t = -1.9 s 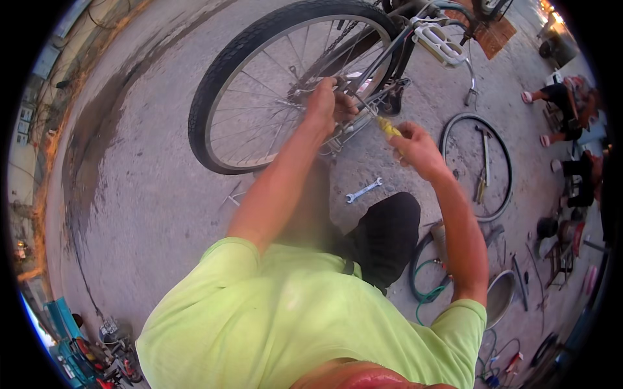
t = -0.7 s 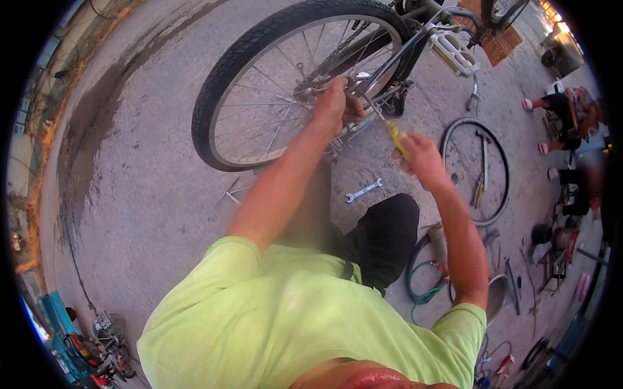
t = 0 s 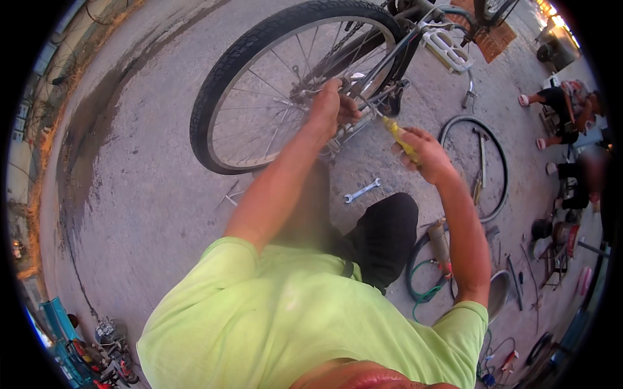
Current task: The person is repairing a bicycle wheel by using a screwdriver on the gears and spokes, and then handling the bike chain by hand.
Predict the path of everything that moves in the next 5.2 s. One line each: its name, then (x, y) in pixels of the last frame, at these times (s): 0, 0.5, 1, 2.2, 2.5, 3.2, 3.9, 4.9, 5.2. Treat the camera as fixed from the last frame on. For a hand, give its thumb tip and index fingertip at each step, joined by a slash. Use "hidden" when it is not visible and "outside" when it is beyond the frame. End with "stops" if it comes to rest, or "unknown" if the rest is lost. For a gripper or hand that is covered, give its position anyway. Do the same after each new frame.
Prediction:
right hand: (404, 132)/(397, 136) (398, 132)/(399, 130) (399, 131)/(404, 126) (402, 127)/(394, 138) (398, 129)/(399, 134) (405, 128)/(397, 137) (400, 132)/(409, 117) (399, 137)/(404, 135) (402, 130)/(407, 120)

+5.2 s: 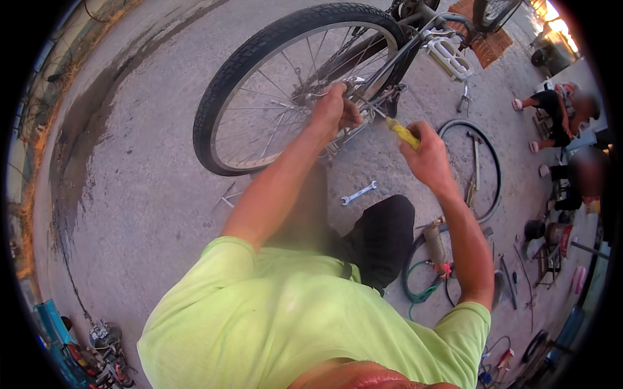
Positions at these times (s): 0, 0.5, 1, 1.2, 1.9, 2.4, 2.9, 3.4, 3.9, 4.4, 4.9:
right hand: (404, 135)/(409, 125) (403, 138)/(411, 126) (398, 140)/(407, 128) (409, 138)/(397, 143) (402, 135)/(411, 126) (397, 142)/(407, 132) (402, 132)/(396, 140) (400, 130)/(397, 138) (399, 135)/(389, 141) stops

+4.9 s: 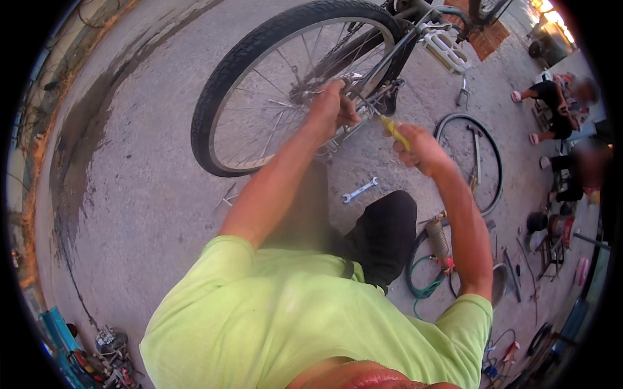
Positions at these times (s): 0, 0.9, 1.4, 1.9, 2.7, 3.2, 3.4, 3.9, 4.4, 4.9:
yellow-handled screwdriver: (390, 126) (399, 119) (401, 128) (409, 130) (413, 138) (429, 148) (402, 153) (420, 200) (464, 175) (464, 175)
small metal wrench: (317, 91) (318, 94) (317, 95) (318, 94) (319, 95) (318, 93) (316, 92) (319, 96) (345, 177) (358, 201)
left hand: (339, 84)/(352, 96) (338, 85)/(348, 92) (339, 84)/(348, 92) (338, 85)/(348, 95) (340, 85)/(347, 91) (338, 83)/(349, 94) (339, 83)/(350, 92) (333, 84)/(342, 85) (355, 181)/(355, 167) (341, 108)/(340, 98)
right hand: (397, 128)/(388, 135) (392, 135)/(400, 129) (395, 132)/(397, 126) (393, 132)/(396, 129) (389, 132)/(400, 132) (393, 133)/(383, 149) (406, 153)/(401, 161) (420, 205)/(423, 208) (403, 164)/(403, 163) (361, 103)/(359, 100)

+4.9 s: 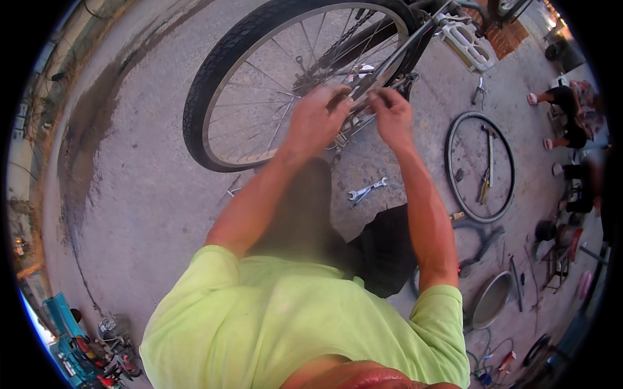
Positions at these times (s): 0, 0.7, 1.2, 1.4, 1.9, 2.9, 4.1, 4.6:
left hand: (347, 102)/(347, 91) (352, 100)/(347, 85) (352, 104)/(348, 90) (352, 104)/(348, 92) (353, 107)/(351, 94) (350, 86)/(348, 79) (335, 99)/(336, 91) (320, 114)/(317, 111)
right hand: (370, 97)/(368, 93) (387, 47)/(386, 47) (387, 46)/(386, 47) (388, 46)/(386, 46) (384, 47)/(384, 48) (367, 63)/(368, 61) (392, 45)/(395, 54) (372, 51)/(377, 59)

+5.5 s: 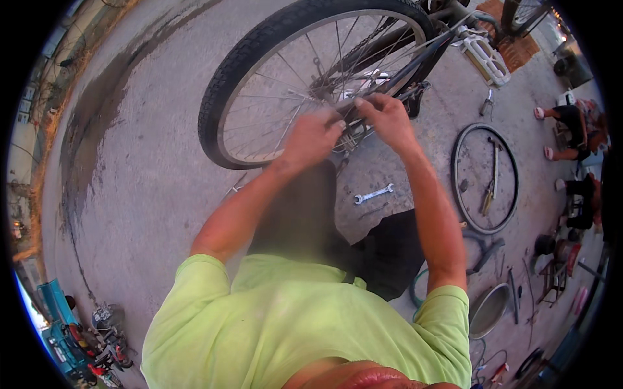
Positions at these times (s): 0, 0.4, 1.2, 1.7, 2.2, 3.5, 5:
left hand: (340, 125)/(338, 120) (338, 139)/(335, 134) (326, 172)/(326, 163) (327, 179)/(326, 174) (336, 155)/(335, 147) (360, 100)/(353, 94) (347, 101)/(345, 90)
right hand: (361, 101)/(363, 104) (366, 109)/(366, 110) (370, 103)/(370, 107) (365, 110)/(365, 109) (360, 107)/(361, 103) (368, 106)/(365, 99) (367, 95)/(358, 86)

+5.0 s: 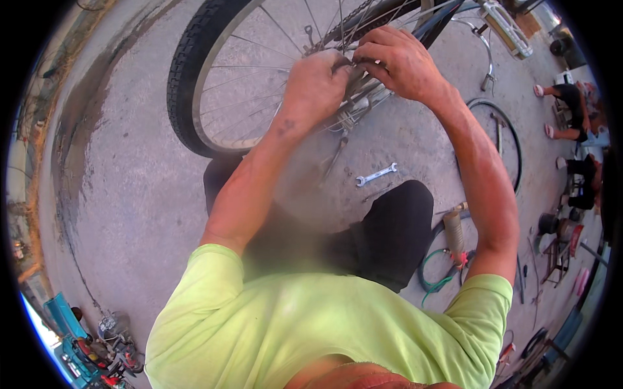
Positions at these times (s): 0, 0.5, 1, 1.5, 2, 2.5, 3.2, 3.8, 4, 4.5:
left hand: (347, 70)/(343, 59) (345, 71)/(343, 58) (347, 72)/(348, 61) (345, 74)/(344, 60) (342, 95)/(344, 68) (341, 134)/(343, 113) (337, 145)/(339, 133) (338, 151)/(342, 139) (344, 164)/(350, 152) (369, 187)/(373, 182)
right hand: (370, 63)/(360, 53) (374, 142)/(375, 133) (349, 178)/(355, 173) (347, 173)/(351, 170) (350, 175)/(355, 173) (359, 155)/(356, 152) (366, 132)/(361, 130) (406, 76)/(406, 71) (408, 61)/(409, 50) (426, 74)/(427, 64)

